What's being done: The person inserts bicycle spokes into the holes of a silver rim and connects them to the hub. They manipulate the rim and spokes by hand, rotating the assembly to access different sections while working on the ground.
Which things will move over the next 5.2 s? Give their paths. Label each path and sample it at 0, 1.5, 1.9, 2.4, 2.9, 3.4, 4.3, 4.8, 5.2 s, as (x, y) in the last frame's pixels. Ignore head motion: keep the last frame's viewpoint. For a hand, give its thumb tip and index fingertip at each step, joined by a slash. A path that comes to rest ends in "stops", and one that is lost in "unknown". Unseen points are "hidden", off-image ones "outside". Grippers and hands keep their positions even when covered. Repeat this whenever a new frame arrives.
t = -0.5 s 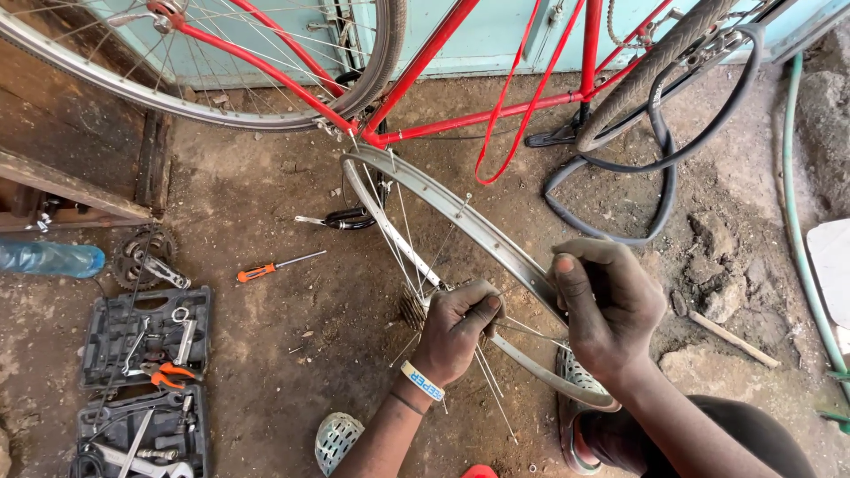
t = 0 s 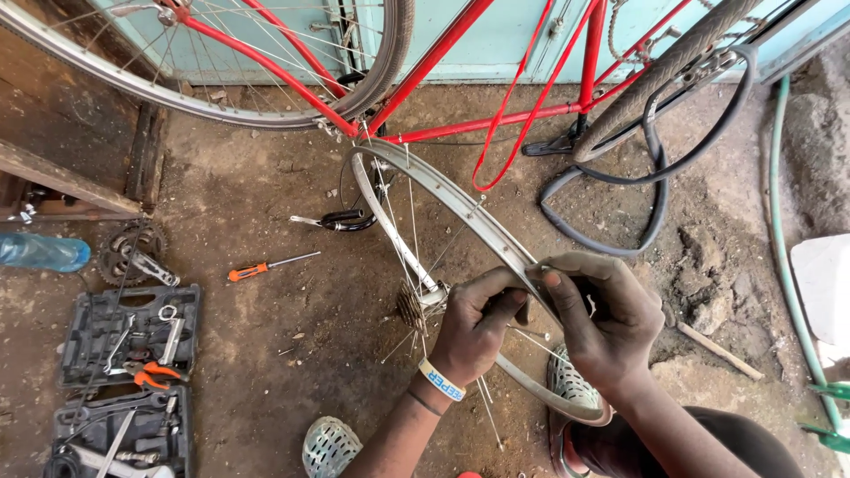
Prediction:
silver bicycle rim with hub and spokes: (478, 281) (462, 276) (470, 271) (468, 272) (472, 274) (490, 298) (490, 289) (481, 264) (469, 273)
left hand: (523, 290)/(541, 300) (518, 277)/(537, 281) (524, 284)/(542, 271) (536, 277)/(545, 265) (540, 279)/(553, 271) (527, 276)/(531, 284) (535, 283)/(548, 291) (510, 295)/(515, 313) (483, 253)/(488, 274)
right hand: (551, 273)/(553, 256) (545, 279)/(531, 268) (556, 270)/(546, 261) (560, 277)/(547, 269) (565, 285)/(551, 274) (539, 278)/(523, 272) (553, 287)/(541, 278) (551, 283)/(543, 287) (539, 280)/(532, 292)

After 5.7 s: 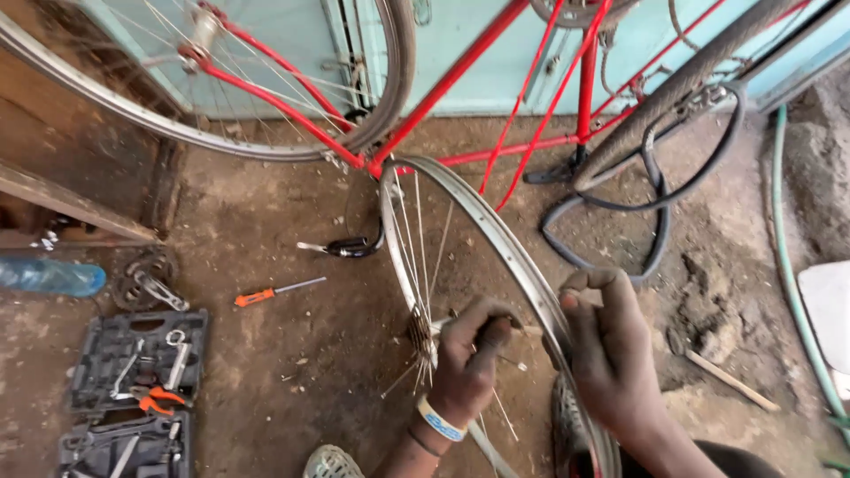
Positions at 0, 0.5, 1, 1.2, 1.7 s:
left hand: (509, 325)/(518, 339) (499, 312)/(506, 319) (496, 320)/(502, 334) (486, 307)/(486, 318) (500, 301)/(500, 317)
right hand: (570, 309)/(566, 315) (542, 326)/(538, 322) (546, 317)/(546, 312) (552, 316)/(551, 315) (562, 309)/(560, 304)

